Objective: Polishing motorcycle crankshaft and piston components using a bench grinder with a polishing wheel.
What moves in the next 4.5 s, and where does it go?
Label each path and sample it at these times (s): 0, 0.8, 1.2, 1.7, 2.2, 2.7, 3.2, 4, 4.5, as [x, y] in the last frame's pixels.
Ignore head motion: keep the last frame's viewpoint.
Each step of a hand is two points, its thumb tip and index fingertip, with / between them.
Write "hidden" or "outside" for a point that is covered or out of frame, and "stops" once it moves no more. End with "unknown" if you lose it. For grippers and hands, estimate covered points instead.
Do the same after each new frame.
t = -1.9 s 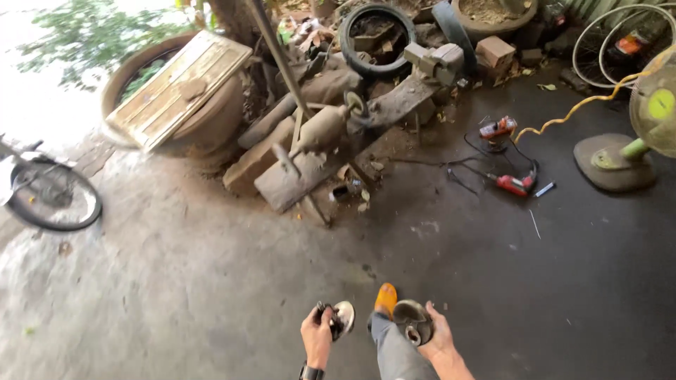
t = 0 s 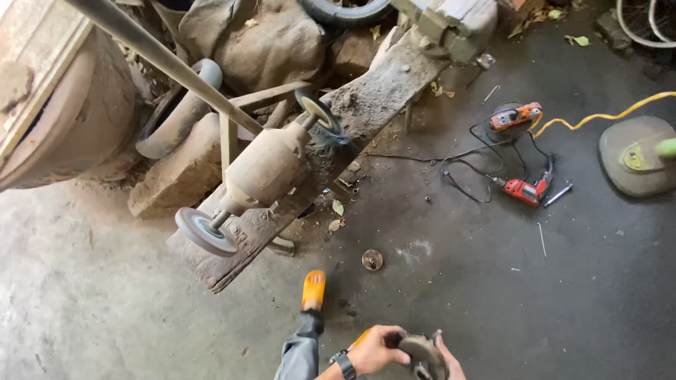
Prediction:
crankshaft half with disc web and pin boss: [421, 358] [369, 168] [369, 166] [373, 176] [372, 175] [374, 159] [368, 179] [368, 180] [368, 156]
left hand: [408, 364]/[412, 349] [358, 176]/[354, 164] [352, 174]/[353, 161] [357, 183]/[351, 164] [357, 181]/[356, 171] [363, 167]/[358, 166] [354, 185]/[353, 173] [351, 186]/[352, 175] [359, 165]/[353, 159]
right hand: [450, 352]/[432, 348] [384, 154]/[371, 162] [381, 153]/[371, 160] [391, 162]/[378, 170] [385, 161]/[372, 171] [383, 142]/[373, 157] [385, 168]/[371, 176] [382, 168]/[368, 176] [379, 142]/[369, 151]

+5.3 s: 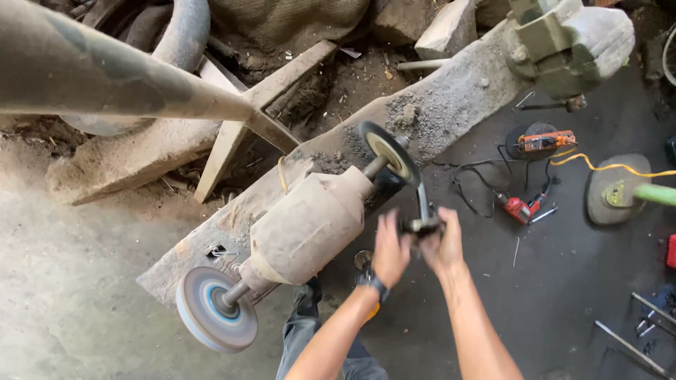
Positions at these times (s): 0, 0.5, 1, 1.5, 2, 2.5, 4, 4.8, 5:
crankshaft half with disc web and pin boss: [425, 224] [425, 233] [421, 207] [426, 241] [421, 195] [431, 273] [432, 177] [435, 177] [437, 181]
left hand: [408, 234]/[400, 211] [405, 242]/[409, 227] [405, 220]/[395, 202] [399, 250]/[407, 233] [404, 207]/[399, 197] [413, 302]/[417, 269] [420, 198]/[410, 198] stops
right hand: [442, 208]/[424, 213] [442, 222]/[423, 226] [440, 194]/[419, 198] [446, 228]/[424, 231] [439, 183]/[421, 184] [448, 270]/[439, 261] [443, 190]/[448, 186] [442, 187]/[442, 176] [440, 198]/[440, 180]

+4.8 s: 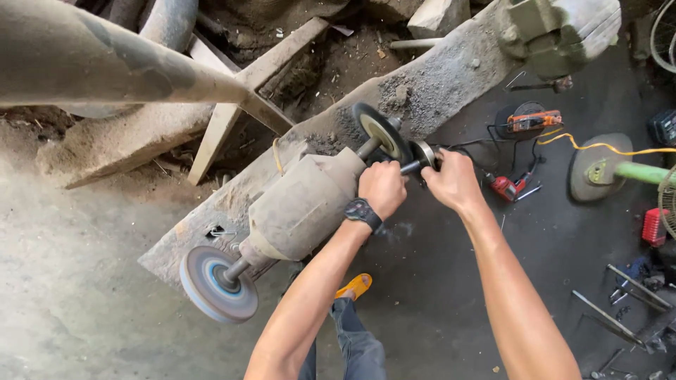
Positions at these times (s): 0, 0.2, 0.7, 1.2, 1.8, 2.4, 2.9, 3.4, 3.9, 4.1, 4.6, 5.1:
crankshaft half with disc web and pin boss: [421, 158] [424, 162] [419, 160] [420, 152] [414, 197] [402, 208] [381, 178] [386, 178] [407, 183] [384, 185] [400, 183] [443, 232]
left hand: [406, 177]/[396, 177] [408, 176]/[400, 177] [410, 181]/[398, 182] [407, 174]/[396, 173] [405, 202]/[398, 210] [392, 205]/[387, 196] [379, 190]/[378, 187] [385, 187]/[384, 184] [398, 185]/[395, 178] [382, 191]/[385, 190] [393, 188]/[390, 182] [404, 232]/[414, 214]
right hand: [428, 168]/[428, 157] [425, 178]/[426, 161] [426, 170]/[431, 164] [423, 165]/[433, 157] [426, 200]/[430, 197] [406, 205]/[403, 217] [379, 183]/[382, 194] [385, 179]/[388, 186] [408, 179]/[413, 186] [380, 183]/[385, 191] [398, 181]/[404, 187] [449, 247]/[447, 240]

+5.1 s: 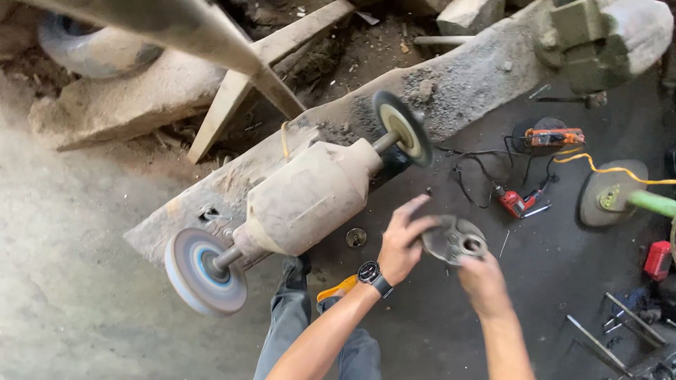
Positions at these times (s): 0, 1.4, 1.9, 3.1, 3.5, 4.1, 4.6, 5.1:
crankshaft half with disc web and pin boss: [454, 240] [423, 194] [422, 187] [423, 181] [427, 200] [430, 185] [425, 188] [424, 173]
left hand: [413, 235]/[428, 216] [398, 207]/[414, 203] [400, 196]/[408, 195] [412, 176]/[413, 174] [427, 223]/[419, 198] [428, 205]/[424, 187] [419, 203]/[415, 191] [417, 175]/[414, 167]
right hand: [458, 257]/[455, 250] [414, 206]/[426, 186] [412, 198]/[416, 190] [445, 165]/[423, 162] [448, 205]/[430, 190] [437, 191]/[433, 176] [442, 188]/[429, 175] [445, 165]/[429, 158]

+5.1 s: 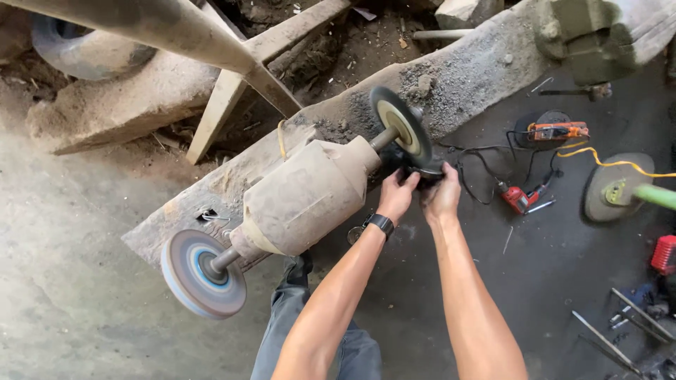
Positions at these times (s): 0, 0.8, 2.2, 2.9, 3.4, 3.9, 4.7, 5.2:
crankshaft half with disc web and pin boss: [425, 171] [426, 274] [367, 237] stops
crankshaft half with disc web and shaft: [355, 234] [355, 234] [336, 285] [389, 365] [429, 233] [432, 213] [437, 203] [443, 215]
left hand: [417, 174]/[414, 166] [378, 292]/[379, 281] [329, 270]/[328, 270] [381, 341]/[373, 338] [405, 238]/[401, 224] [411, 214]/[412, 199] [412, 207]/[417, 192] [419, 222]/[420, 194]
right hand: [446, 163]/[429, 157] [422, 290]/[417, 285] [358, 280]/[360, 272] [390, 350]/[384, 337] [445, 224]/[425, 220] [451, 199]/[434, 199] [457, 189]/[437, 188] [462, 194]/[442, 196]

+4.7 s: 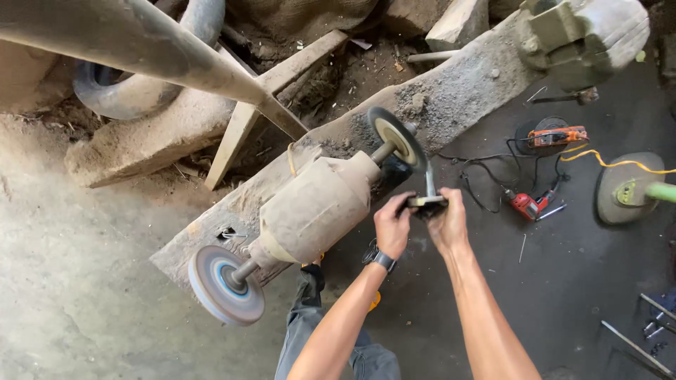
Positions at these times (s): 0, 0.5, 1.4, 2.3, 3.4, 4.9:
crankshaft half with disc web and shaft: [428, 202] [433, 212] [426, 192] [431, 187] [429, 215] [430, 198]
left hand: [407, 208]/[410, 194] [414, 220]/[412, 195] [411, 206]/[406, 190] [409, 195]/[408, 191] [408, 220]/[410, 207] [409, 205]/[406, 198]
right hand: [446, 189]/[429, 191] [453, 194]/[435, 198] [446, 180]/[430, 182] [451, 173]/[430, 176] [449, 203]/[435, 206] [447, 184]/[428, 187]

